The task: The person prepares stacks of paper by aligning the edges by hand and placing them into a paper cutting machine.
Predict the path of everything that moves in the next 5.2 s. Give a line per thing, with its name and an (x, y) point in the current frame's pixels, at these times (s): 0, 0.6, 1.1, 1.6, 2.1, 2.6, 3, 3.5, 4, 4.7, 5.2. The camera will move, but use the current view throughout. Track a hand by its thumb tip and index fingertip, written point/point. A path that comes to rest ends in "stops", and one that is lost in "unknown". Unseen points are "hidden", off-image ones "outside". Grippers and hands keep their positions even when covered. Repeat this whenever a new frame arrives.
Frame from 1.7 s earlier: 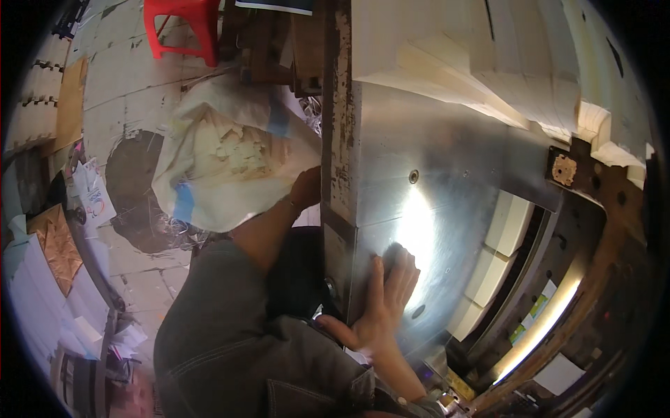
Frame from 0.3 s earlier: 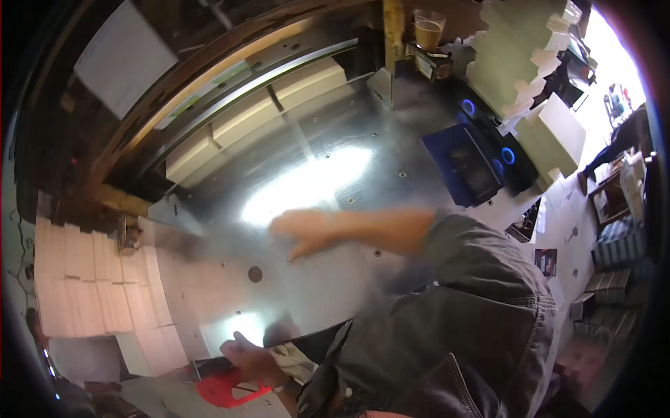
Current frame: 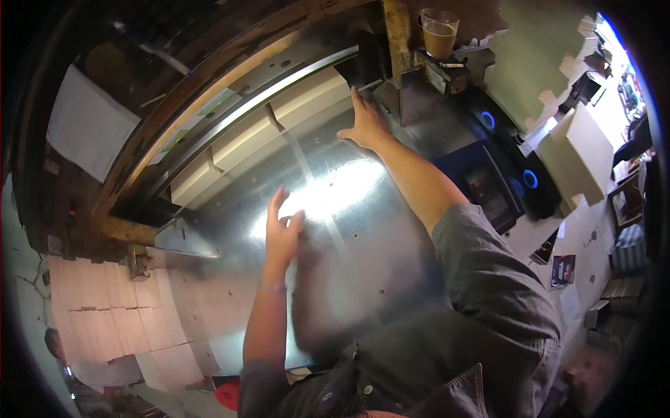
stack of cream paper: (311, 101) (311, 106) (319, 113) (331, 243) (284, 320) (298, 336) (300, 343) (306, 345) (297, 347) (303, 341) (295, 343)
left hand: (300, 212)/(281, 190) (296, 126)/(280, 129) (295, 149)/(291, 146) (299, 306)/(304, 290) (274, 308)/(260, 296) (278, 343)/(271, 336) (278, 338)/(275, 330) (295, 368)/(264, 334) (323, 353)/(296, 324) (328, 360)/(312, 346) (329, 355)/(316, 341)
right hand: (340, 133)/(358, 86) (335, 119)/(357, 76) (345, 136)/(375, 94) (375, 235)/(386, 213) (312, 306)/(317, 287) (326, 327)/(327, 309) (336, 333)/(329, 309) (347, 339)/(338, 314) (360, 338)/(341, 300) (345, 291)/(340, 282) (328, 321)/(314, 304)

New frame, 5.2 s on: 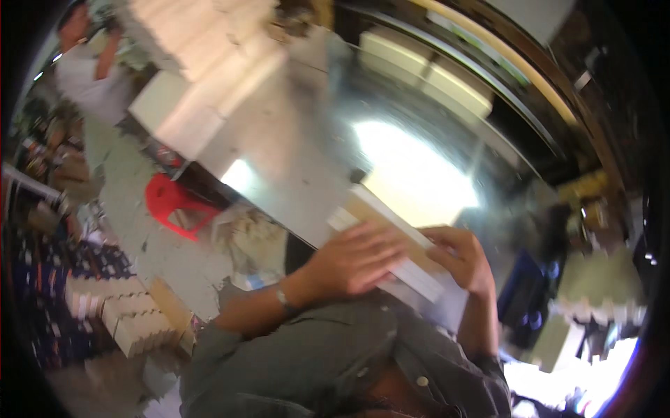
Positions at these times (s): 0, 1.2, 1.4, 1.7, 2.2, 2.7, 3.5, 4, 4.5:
stack of cream paper: (389, 240) (392, 238) (401, 229) (396, 240) (389, 252) (452, 163) (419, 195) (335, 224) (334, 230)
left hand: (387, 276)/(403, 256) (397, 268)/(401, 256) (395, 267)/(402, 257) (390, 264)/(400, 256) (352, 229)/(351, 202) (333, 223)/(323, 196) (379, 195)/(371, 173) (279, 235)/(276, 229) (305, 260)/(288, 222)
right hand: (427, 254)/(423, 232) (431, 249)/(424, 224) (460, 211)/(451, 196) (452, 199)/(458, 173) (411, 273)/(403, 236) (460, 215)/(453, 171) (449, 220)/(472, 192) (379, 221)/(381, 172) (376, 223)/(375, 194)

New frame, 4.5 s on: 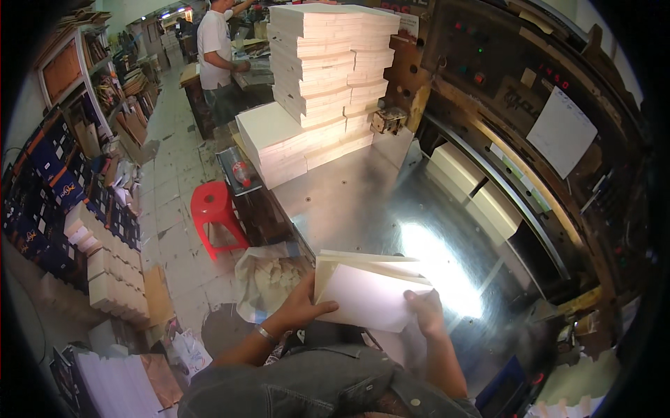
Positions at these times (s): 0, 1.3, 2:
stack of cream paper: (368, 292) (390, 299) (383, 301)
left hand: (337, 306)/(333, 272) (358, 310)/(353, 271) (355, 313)/(360, 286)
right hand: (405, 296)/(408, 276) (419, 323)/(430, 291) (393, 329)/(402, 307)

